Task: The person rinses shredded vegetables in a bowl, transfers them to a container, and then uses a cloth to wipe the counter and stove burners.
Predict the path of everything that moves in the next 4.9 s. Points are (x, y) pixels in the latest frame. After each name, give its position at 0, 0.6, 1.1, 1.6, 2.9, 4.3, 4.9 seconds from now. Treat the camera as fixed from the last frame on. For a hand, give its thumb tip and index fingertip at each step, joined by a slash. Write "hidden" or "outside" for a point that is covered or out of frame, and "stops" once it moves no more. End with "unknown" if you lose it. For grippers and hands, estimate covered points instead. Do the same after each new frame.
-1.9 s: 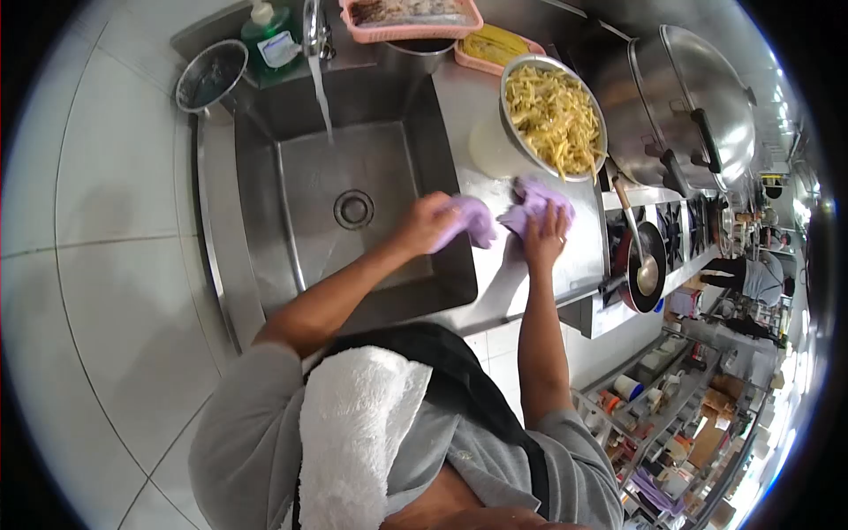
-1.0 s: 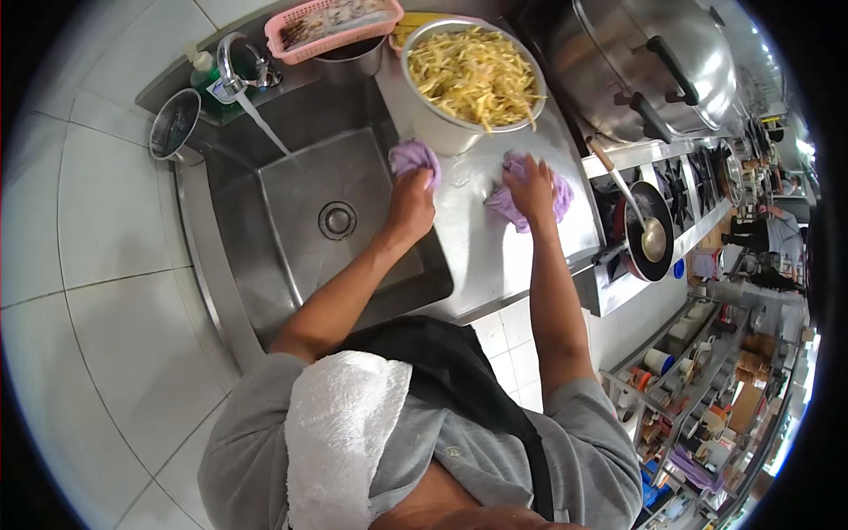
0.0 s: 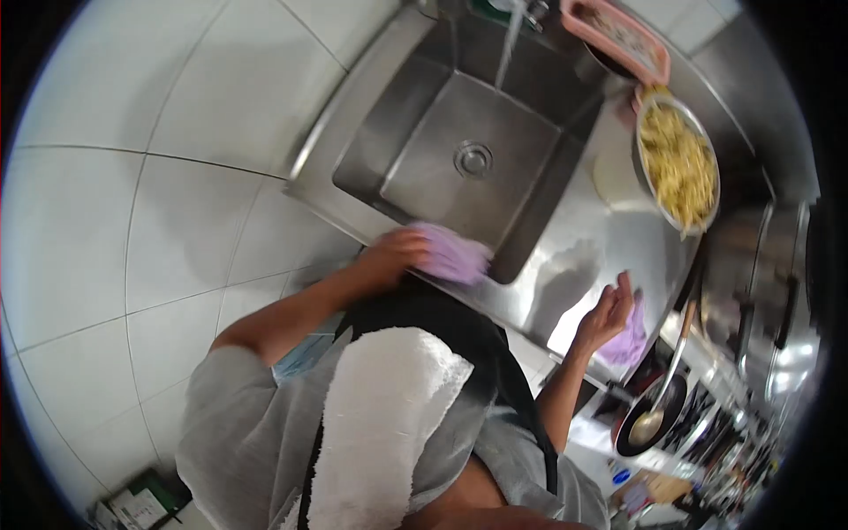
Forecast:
purple cloth: (450, 254) (479, 75) (599, 299) (589, 288) (590, 288) (575, 297) (575, 297)
metal sink strainer: (472, 160) (472, 160) (472, 160) (472, 160) (475, 161) (490, 143) hidden
left hand: (407, 262)/(427, 258) (475, 85)/(487, 77) (469, 140)/(465, 142) (471, 221)/(475, 221) (488, 163)/(498, 160) (488, 134)/(493, 130) (318, 463)/(319, 467)
right hand: (612, 287)/(620, 277) (504, 113)/(497, 114) (579, 288)/(599, 293) (570, 278)/(594, 271) (571, 280)/(594, 273) (370, 323)/(375, 325) (233, 445)/(252, 437)

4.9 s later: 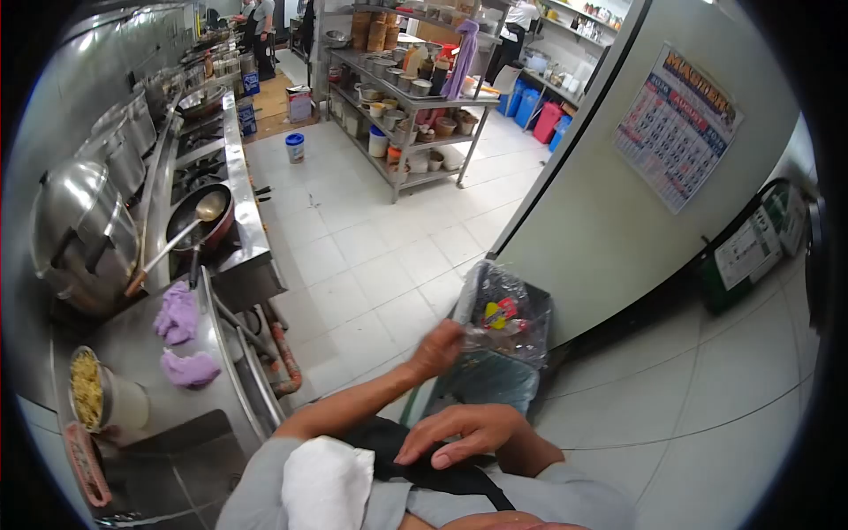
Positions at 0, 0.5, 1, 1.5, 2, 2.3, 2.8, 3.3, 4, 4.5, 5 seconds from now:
purple cloth: (189, 368) (189, 368) (189, 368) (189, 368) (191, 359) (206, 364) (185, 457) (246, 502) (180, 366) (174, 363) (144, 367)
metal sink strainer: hidden hidden (218, 495) (243, 479) stops
domed steel steamer lid: (64, 219) (64, 219) (64, 219) (64, 219) (64, 219) (64, 219) (64, 219) (64, 219) (55, 222) (60, 201) (82, 212)
left hand: (459, 340)/(461, 335) (444, 350)/(442, 347) (203, 517)/(207, 517) outside (196, 348)/(174, 350) (199, 358)/(187, 347) (176, 446)/(174, 440) (235, 487)/(236, 485) (191, 365)/(169, 375) (179, 357)/(167, 370) (147, 368)/(133, 369)
right hand: (440, 464)/(408, 463) (419, 427)/(393, 420) (269, 415)/(276, 411) (344, 374)/(353, 377) (336, 313)/(341, 315) (206, 316)/(195, 307) (161, 452)/(163, 451) (227, 489)/(217, 494) (38, 186)/(40, 180) (38, 155)/(42, 153) (42, 174)/(43, 171)

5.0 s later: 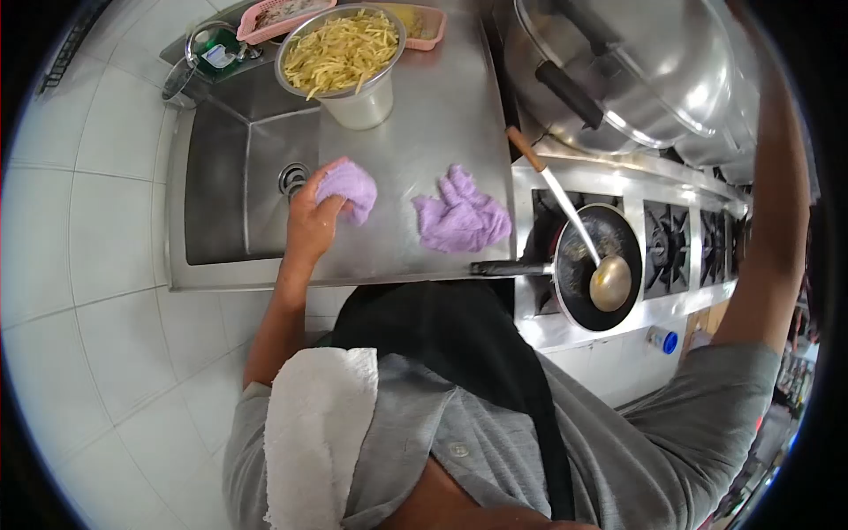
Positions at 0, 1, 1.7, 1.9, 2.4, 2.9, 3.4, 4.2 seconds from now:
purple cloth: (347, 188) (405, 130) (401, 171) (435, 91) (409, 260) (373, 257) stops
frayed purple cloth: (461, 215) (461, 215) (455, 206) (412, 240) (456, 234) (365, 213) (321, 202) (250, 122)
domed steel steamer lid: (656, 60) (635, 13) stops
left hand: (338, 201)/(346, 166) (399, 163)/(415, 141) (392, 186)/(395, 159) (440, 88)/(443, 74) (385, 273)/(403, 259) (323, 193)/(339, 184) (276, 170)/(286, 156) (239, 105)/(243, 101)

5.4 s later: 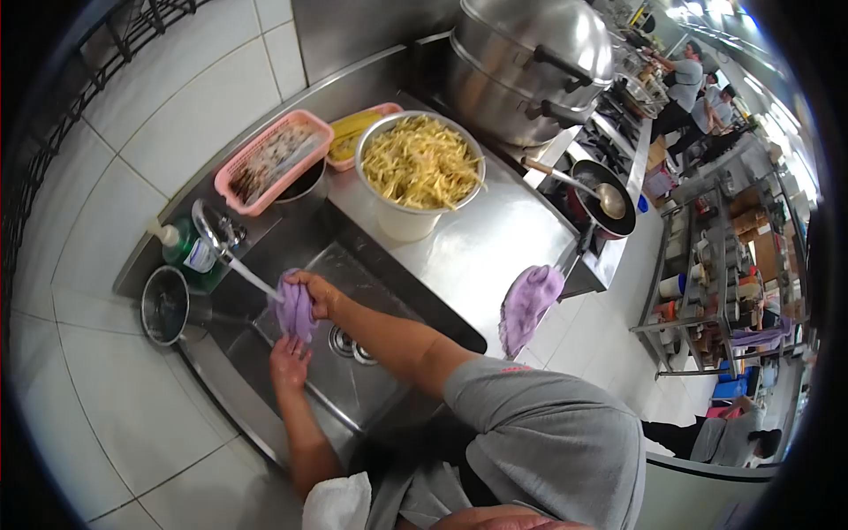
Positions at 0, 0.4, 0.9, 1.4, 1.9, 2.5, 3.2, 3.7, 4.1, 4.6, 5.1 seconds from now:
frayed purple cloth: (294, 307) (306, 332) (373, 377) (364, 381) (382, 370) (373, 357) (558, 367) (707, 333) (724, 308) (734, 292) (726, 300)
left hand: (278, 337)/(286, 331) (290, 321)/(302, 314) (391, 369)/(383, 353) (374, 366)/(392, 376) (373, 366)/(365, 351) (324, 343)/(312, 327) (517, 344)/(511, 314) (709, 326)/(711, 309) (743, 282)/(732, 278) (727, 273)/(726, 273) (711, 272)/(715, 287)
right hand: (285, 281)/(277, 290) (290, 340)/(298, 319) (389, 368)/(382, 364) (382, 363)/(357, 350) (378, 380)/(381, 377) (379, 349)/(393, 366) (578, 365)/(565, 354) (716, 322)/(707, 314) (731, 318)/(730, 311) (746, 288)/(745, 289) (748, 309)/(742, 302)

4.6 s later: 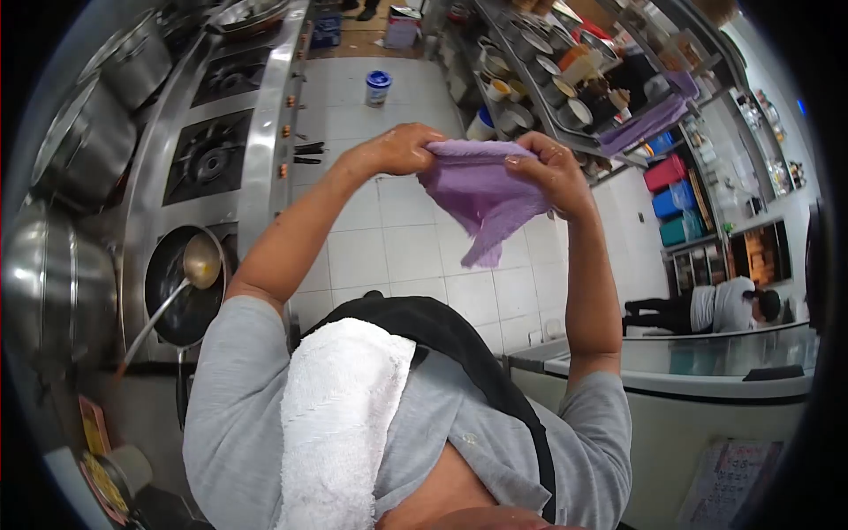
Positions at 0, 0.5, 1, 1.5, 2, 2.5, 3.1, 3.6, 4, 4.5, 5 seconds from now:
frayed purple cloth: (484, 189) (512, 167) (486, 189) (476, 185) (428, 161) (218, 171) (167, 221) (259, 315) (255, 112) (173, 138) (166, 152)
left hand: (435, 163)/(444, 156) (440, 149)/(474, 160) (435, 157)/(425, 148) (477, 165)/(463, 165) (403, 149)/(396, 139) (209, 176)/(210, 164) (176, 205)/(165, 215) (267, 292)/(259, 298) (276, 101)/(263, 101) (177, 134)/(175, 140) (175, 141)/(170, 142)
right hand: (510, 163)/(512, 160) (579, 143)/(559, 137) (549, 186)/(550, 180) (503, 164)/(489, 170) (448, 141)/(429, 148) (280, 129)/(277, 125) (357, 126)/(363, 135) (395, 101)/(403, 105) (359, 88)/(362, 95) (400, 96)/(406, 99) (364, 69)/(367, 75)

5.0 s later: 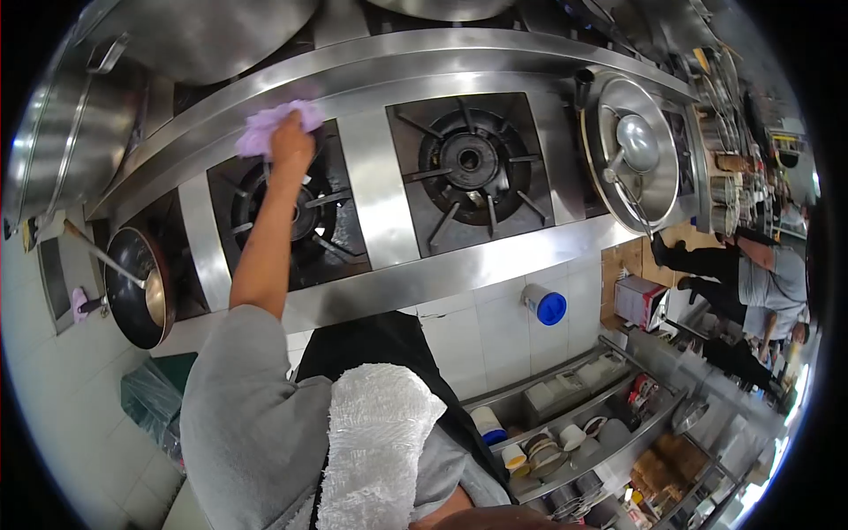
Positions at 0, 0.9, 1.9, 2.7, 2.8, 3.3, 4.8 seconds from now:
frayed purple cloth: (278, 127) (575, 240) (569, 84) (645, 230) (582, 237) (366, 291) (163, 391)
left hand: (305, 129)/(305, 117) (570, 267)/(580, 255) (577, 108)/(575, 98) (641, 238)/(647, 226) (570, 260)/(578, 245) (385, 305)/(380, 288) (164, 403)/(156, 394)
right hand: (487, 385)/(478, 389) (633, 255)/(621, 247) (667, 223)/(662, 217) (620, 335)/(612, 334) (588, 345)/(581, 345) (531, 376)/(526, 377) (162, 376)/(147, 363)

